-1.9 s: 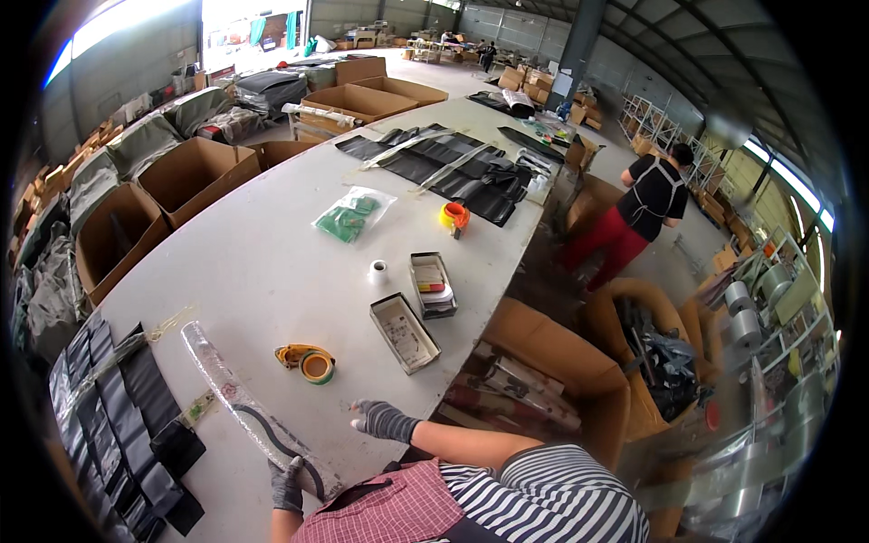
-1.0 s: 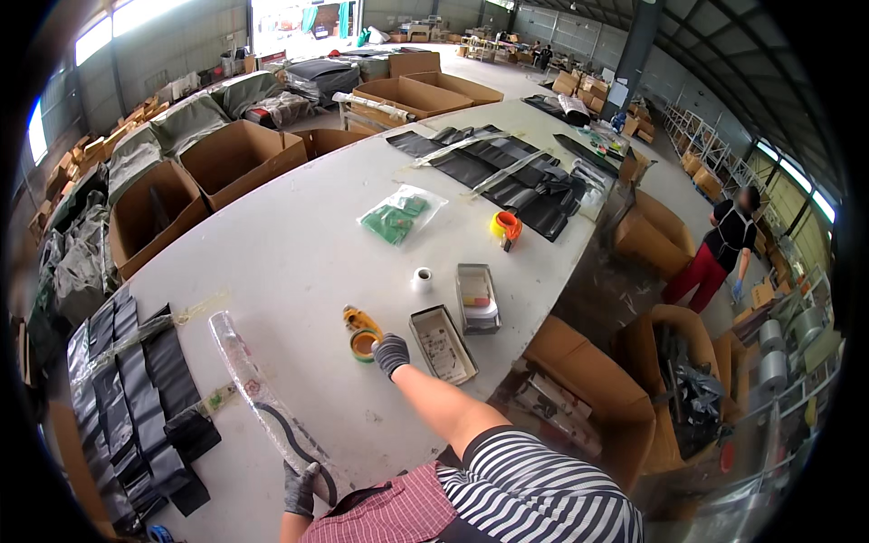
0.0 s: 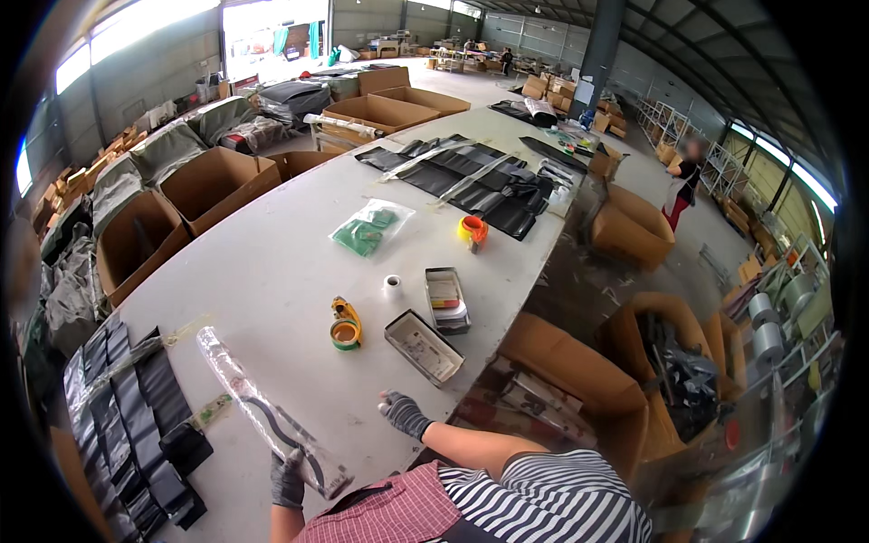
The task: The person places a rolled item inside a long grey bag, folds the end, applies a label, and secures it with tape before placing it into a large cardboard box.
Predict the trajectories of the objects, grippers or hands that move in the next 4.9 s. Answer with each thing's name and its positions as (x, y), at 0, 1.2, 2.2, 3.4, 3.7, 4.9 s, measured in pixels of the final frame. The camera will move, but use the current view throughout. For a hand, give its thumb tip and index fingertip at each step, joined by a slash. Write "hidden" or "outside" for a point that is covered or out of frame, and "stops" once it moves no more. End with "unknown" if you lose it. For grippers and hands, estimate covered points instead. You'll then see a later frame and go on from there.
rolled item in clear plastic wrap: (265, 415) (292, 401) (292, 401) (292, 401) (292, 401) (284, 387)
left hand: (297, 455)/(289, 437) (306, 457)/(289, 439) (302, 464)/(284, 443) (311, 479)/(299, 460) (319, 492)/(308, 475) (155, 428)/(147, 410)
right hand: (376, 408)/(379, 396) (400, 437)/(395, 415) (397, 444)/(390, 427) (411, 427)/(403, 417) (390, 423)/(386, 411) (330, 436)/(323, 396)

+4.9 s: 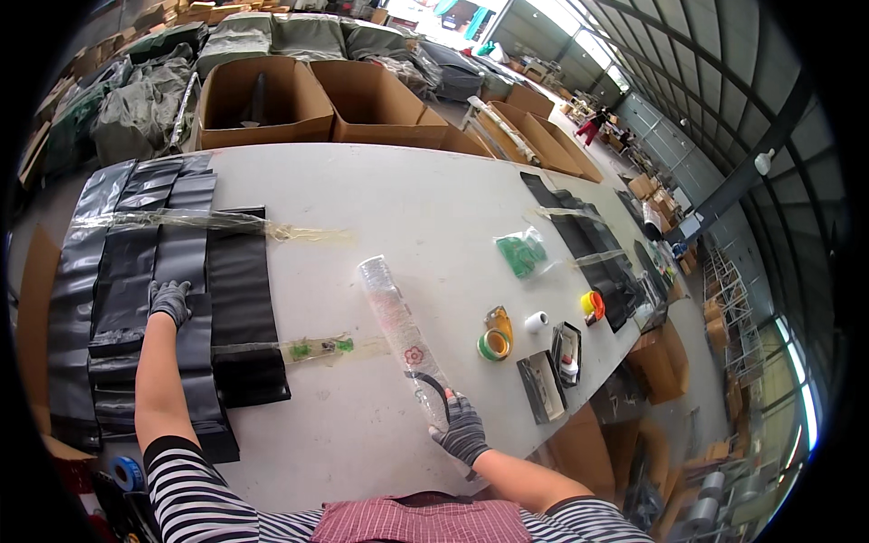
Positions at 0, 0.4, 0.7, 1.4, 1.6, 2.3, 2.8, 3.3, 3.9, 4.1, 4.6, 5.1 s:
rolled item in clear plastic wrap: (414, 364) (413, 362) (427, 369) (421, 359) (419, 360) (419, 359) (409, 363) (455, 392) (467, 401) (477, 430) (467, 470) (469, 478)
long grey plastic bag: (183, 265) (183, 265) (183, 265) (183, 317) (184, 314) (177, 291) (103, 205) (262, 214) (369, 310) (364, 322) (360, 312) (360, 314)
left hand: (187, 315)/(187, 287) (170, 372)/(166, 358) (213, 440)/(204, 424) (201, 423)/(198, 413) (198, 420)/(199, 411) (162, 385)/(161, 378) unknown
right hand: (433, 429)/(451, 390) (430, 424)/(448, 384) (440, 421)/(456, 382) (442, 418)/(455, 378) (441, 418)/(453, 379) (437, 418)/(453, 378) (411, 400)/(414, 358) (459, 436)/(474, 390) (466, 427)/(471, 393) (480, 468)/(486, 427) (480, 501)/(478, 464) (488, 504)/(490, 466)

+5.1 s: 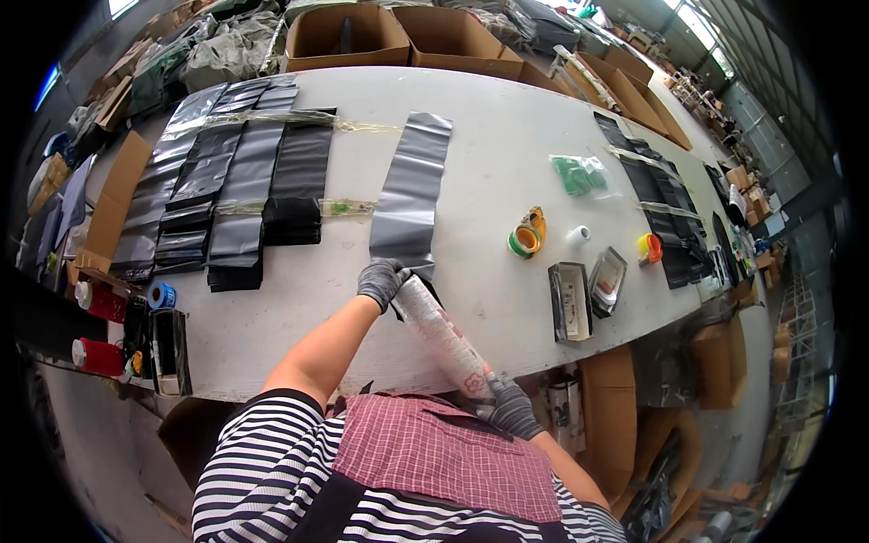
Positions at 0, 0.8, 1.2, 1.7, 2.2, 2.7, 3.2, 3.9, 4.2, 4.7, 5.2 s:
rolled item in clear plastic wrap: (464, 369) (471, 363) (458, 354) (469, 359) (468, 354) (468, 354) (427, 294) hidden hidden hidden hidden
long grey plastic bag: (410, 197) (401, 193) (394, 193) (422, 179) (434, 189) (447, 218) (426, 160) (441, 267) (432, 215) (434, 238) (419, 236)
left hand: (409, 273)/(402, 273) (400, 284)/(397, 270) (386, 292)/(383, 292) (410, 286)/(413, 296) (429, 274)/(420, 263) (408, 303)/(404, 301) (400, 232)/(401, 229) (426, 380)/(436, 376) (430, 324)/(430, 325) (411, 365)/(408, 359) (397, 366)/(398, 361)
right hand: (476, 412)/(491, 367) (473, 408)/(485, 362) (470, 404)/(481, 358) (480, 408)/(491, 365) (470, 398)/(487, 354) (471, 395)/(490, 350) (419, 284)/(442, 272) (470, 389)/(466, 384) (461, 328)/(460, 333) (519, 335)/(513, 332) (605, 278)/(608, 276)

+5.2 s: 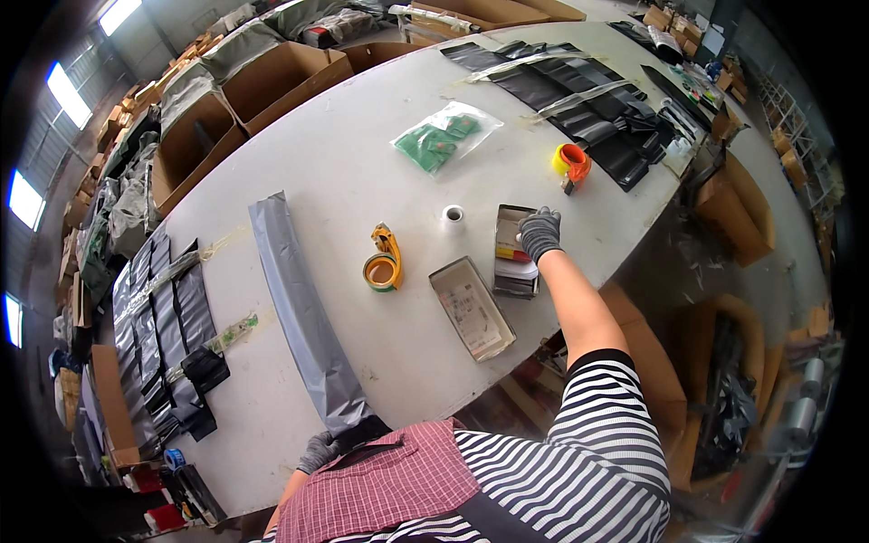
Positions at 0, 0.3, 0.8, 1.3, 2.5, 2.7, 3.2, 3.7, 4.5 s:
long grey plastic bag: (301, 318) (302, 315) (310, 321) (307, 332) (310, 331) (303, 340) (306, 326) (300, 327) (300, 343)
small white paper slip: (515, 228) (515, 226) (473, 250) (361, 437) hidden hidden hidden hidden hidden
left hand: (342, 442)/(345, 435) (342, 443)/(343, 437) (351, 440)/(351, 430) (360, 439)/(359, 430) (355, 426)/(358, 421) (351, 427)/(355, 426) (351, 427)/(356, 422) (353, 426)/(358, 420) (347, 421)/(354, 423)
right hand: (522, 238)/(527, 231) (526, 235)/(528, 230) (498, 246)/(496, 246) (387, 424)/(386, 425) (366, 404)/(364, 407) (363, 427)/(358, 425) (365, 409)/(365, 399) (347, 404)/(352, 400) (354, 447)/(353, 441)

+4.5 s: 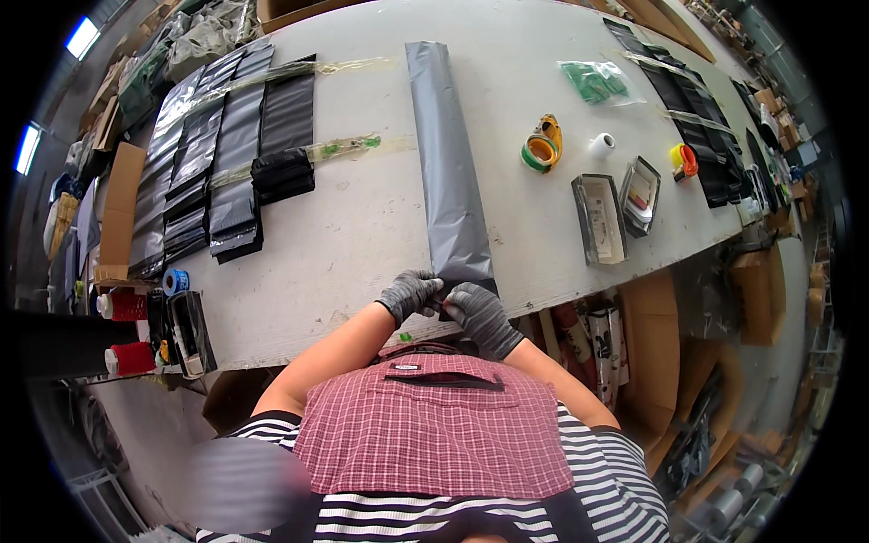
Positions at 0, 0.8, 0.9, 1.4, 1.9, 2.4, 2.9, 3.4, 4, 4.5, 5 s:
white shipping label: (600, 223) (600, 223) (600, 223) (600, 223) (600, 223) (582, 220) (554, 258) (534, 240) (510, 242) (502, 282) (439, 96)
white label backing paper: hidden hidden hidden hidden hidden hidden hidden hidden hidden (520, 281) (597, 311)
left hand: (442, 280)/(443, 287) (435, 285)/(462, 273) (436, 288)/(460, 278) (430, 278)/(428, 289) (478, 274)/(473, 229) (469, 274)/(466, 229) (554, 274)/(547, 272) (531, 274)/(524, 268) (507, 266)/(497, 248) (501, 273)/(498, 273) (424, 118)/(420, 120)
right hand: (447, 309)/(449, 302) (513, 295)/(503, 281) (498, 286)/(487, 277) (477, 275)/(485, 282) (568, 248)/(568, 245) (580, 247)/(585, 245) (545, 284)/(546, 276) (566, 277)/(552, 280) (544, 289)/(535, 290) (525, 294)/(522, 289) (597, 315)/(598, 314)

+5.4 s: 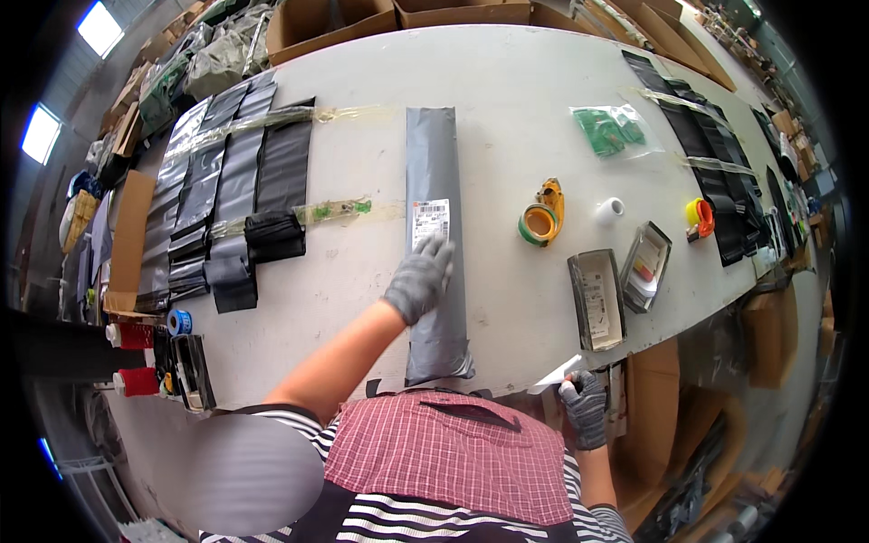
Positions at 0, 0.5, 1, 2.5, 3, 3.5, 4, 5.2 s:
yellow tape dispenser with green tape: (542, 216) (542, 216) (545, 213) (511, 336) (393, 331) (460, 347) (385, 337) (501, 315)
long grey plastic bag: (434, 244) (434, 244) (434, 244) (432, 254) (391, 235) (372, 239) (358, 237) (415, 250)
white shipping label: (430, 223) (436, 236) (436, 236) (435, 232) hidden hidden hidden (430, 250)
white label backing paper: (557, 375) (501, 313) hidden hidden hidden hidden hidden hidden
left hand: (453, 270)/(450, 246) (465, 329)/(465, 295) (282, 431)/(282, 431) (434, 353)/(421, 322) (398, 358)/(377, 333) (376, 351)/(358, 317) (350, 345)/(360, 319) (407, 274)/(427, 278)
right hand: (565, 385)/(565, 384) (513, 338)/(511, 336) (550, 214)/(573, 202) (528, 352)/(527, 316) (410, 353)/(417, 317) (470, 368)/(473, 329) (394, 346)/(398, 325) (472, 387)/(478, 349)

